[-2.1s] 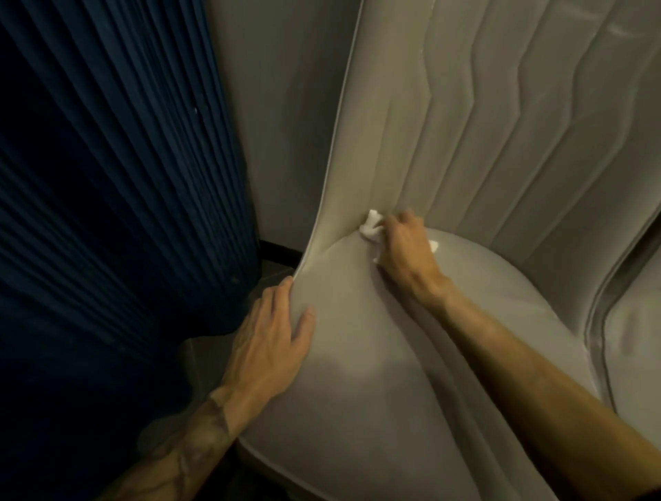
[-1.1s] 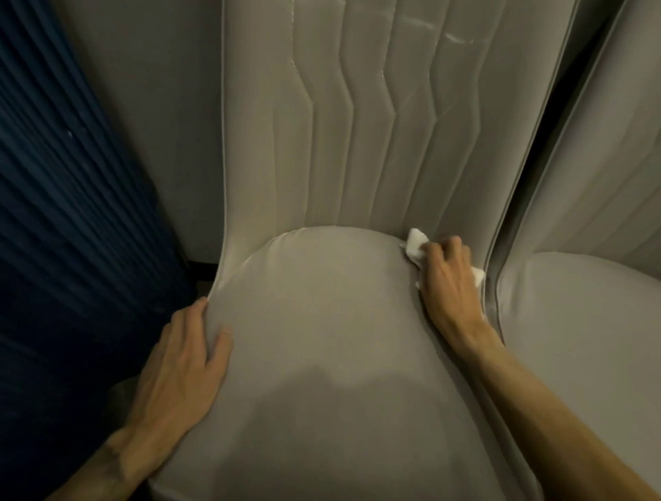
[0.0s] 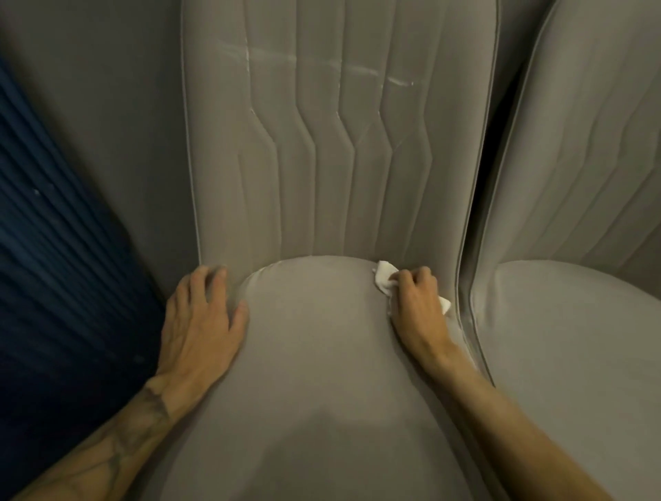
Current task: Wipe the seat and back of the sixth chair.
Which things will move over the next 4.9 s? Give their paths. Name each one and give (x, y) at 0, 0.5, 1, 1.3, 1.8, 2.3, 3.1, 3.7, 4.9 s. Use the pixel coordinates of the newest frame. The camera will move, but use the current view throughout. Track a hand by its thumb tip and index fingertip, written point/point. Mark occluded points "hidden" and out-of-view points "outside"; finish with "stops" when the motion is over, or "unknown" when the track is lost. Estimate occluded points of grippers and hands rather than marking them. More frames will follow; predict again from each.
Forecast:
white rag: (396, 283) (396, 141) (422, 50) (420, 60) outside outside (404, 49) (406, 39) (372, 177)
left hand: (240, 302)/(222, 279) (239, 193)/(216, 137) (242, 170)/(212, 120) (242, 173)/(213, 121) (241, 173)/(214, 124) (239, 174)/(211, 125) stops
right hand: (400, 300)/(396, 286) (407, 144)/(417, 119) (435, 54)/(446, 38) (429, 66)/(445, 52) outside outside (414, 56)/(428, 38) (412, 51)/(428, 37) (374, 197)/(368, 180)

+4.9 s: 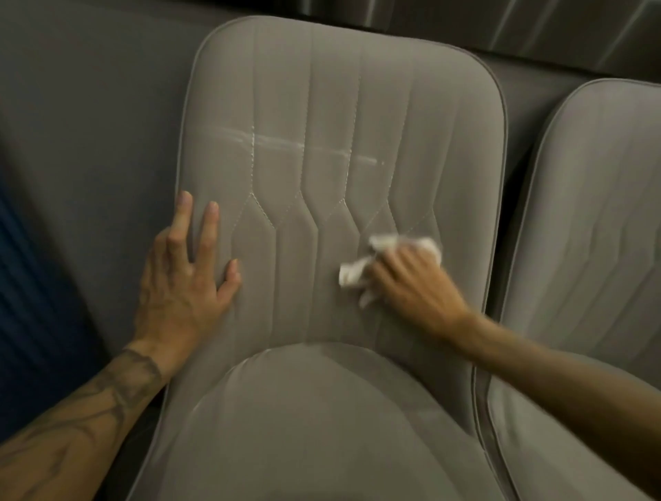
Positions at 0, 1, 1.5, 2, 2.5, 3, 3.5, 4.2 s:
white rag: (378, 259) (382, 85) (378, 66) (369, 119) (346, 140) (330, 257) (314, 309) (328, 105)
right hand: (380, 281)/(374, 262) (389, 83)/(402, 81) (388, 68)/(401, 66) (369, 131)/(379, 127) (351, 151)/(359, 146) (330, 272)/(331, 256) (320, 322)/(314, 312) (340, 108)/(352, 98)

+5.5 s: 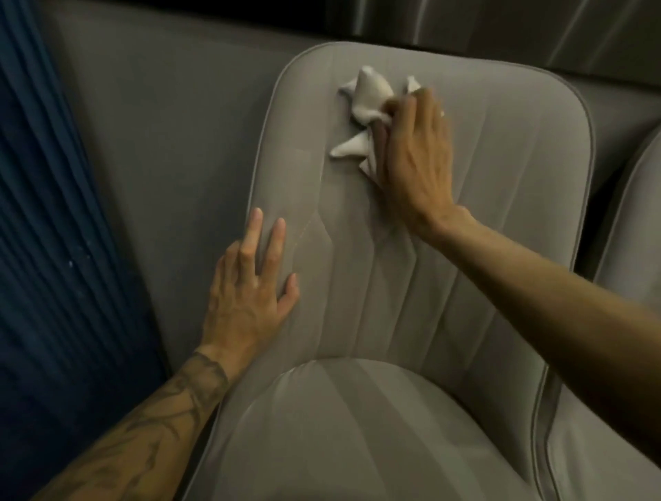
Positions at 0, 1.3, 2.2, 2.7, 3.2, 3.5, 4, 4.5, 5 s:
white rag: (372, 114) (325, 301) (249, 198) (236, 251) (234, 282) (216, 398) (193, 474) (196, 482) outside
left hand: (289, 271)/(274, 221) (282, 268)/(273, 223) (257, 404)/(212, 357) (252, 403)/(211, 353) (225, 431)/(195, 387) (208, 445)/(207, 419) (182, 497)/(186, 469) outside outside
right hand: (381, 120)/(390, 114) (323, 312)/(323, 297) (250, 198)/(266, 195) (237, 251)/(249, 243) (233, 286)/(248, 280) (209, 404)/(230, 390) (198, 477)/(209, 467) (208, 481)/(222, 470) outside

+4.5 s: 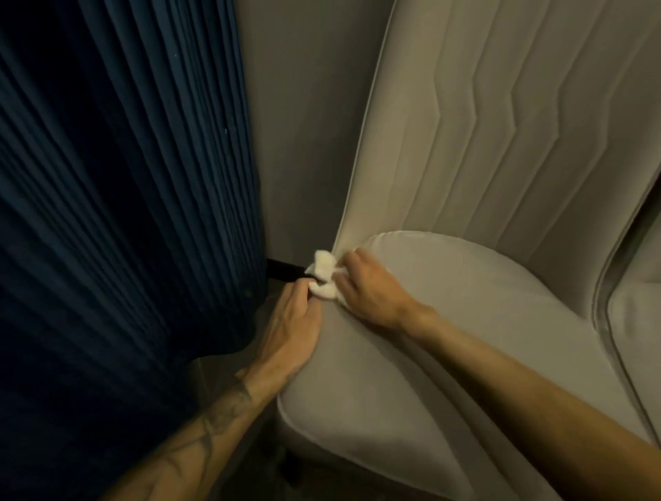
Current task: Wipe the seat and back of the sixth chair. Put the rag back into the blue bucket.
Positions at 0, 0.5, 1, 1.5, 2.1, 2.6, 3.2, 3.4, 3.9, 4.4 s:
white rag: (326, 275) (304, 318) (492, 472) hidden hidden hidden hidden hidden hidden hidden
left hand: (315, 292)/(321, 291) (292, 316)/(299, 326) (309, 463)/(297, 451) unknown
right hand: (337, 273)/(342, 273) (304, 335)/(310, 329) outside/(503, 458) unknown

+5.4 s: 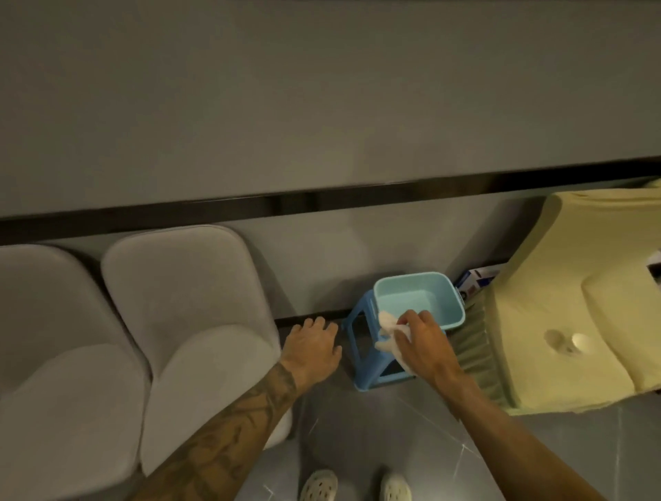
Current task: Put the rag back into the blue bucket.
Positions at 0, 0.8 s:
white rag: (393, 334) (398, 306)
left hand: (340, 344)/(332, 325) (362, 329)/(356, 324)
right hand: (399, 331)/(403, 327) (400, 303)/(400, 298)

